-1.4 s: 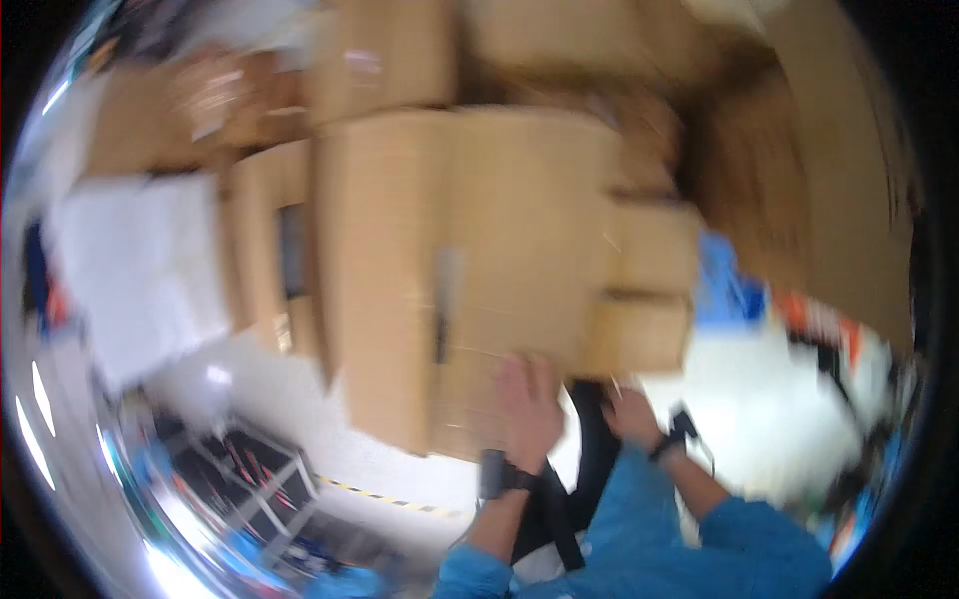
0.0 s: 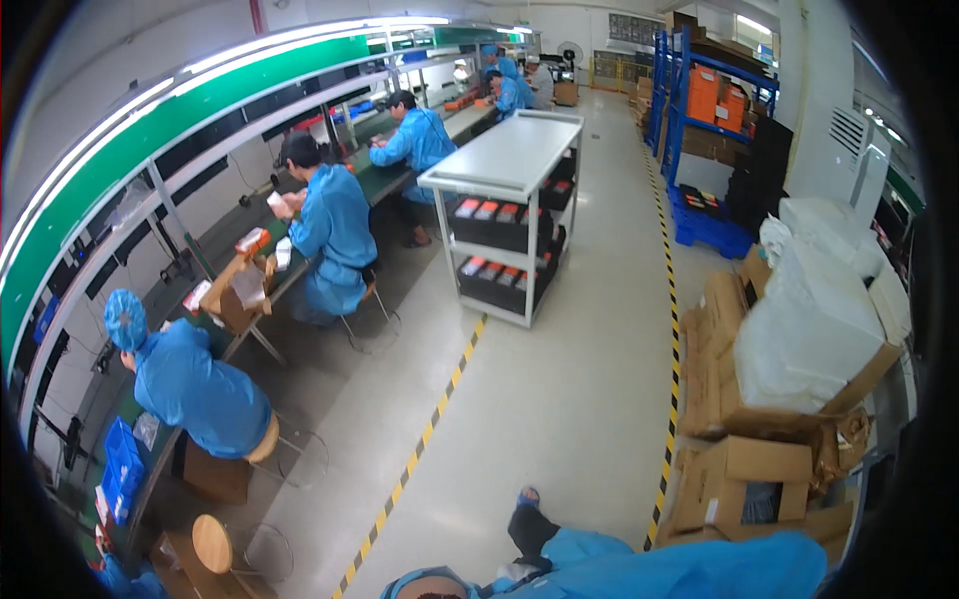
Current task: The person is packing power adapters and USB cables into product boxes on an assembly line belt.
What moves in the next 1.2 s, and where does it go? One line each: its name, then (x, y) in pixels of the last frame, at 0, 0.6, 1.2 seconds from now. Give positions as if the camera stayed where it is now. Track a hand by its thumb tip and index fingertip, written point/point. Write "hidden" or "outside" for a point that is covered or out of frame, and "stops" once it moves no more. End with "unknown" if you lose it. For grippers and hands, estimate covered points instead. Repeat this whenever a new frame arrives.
right hand: (632, 568)/(634, 571) (567, 410)/(568, 411) (581, 310)/(581, 317)

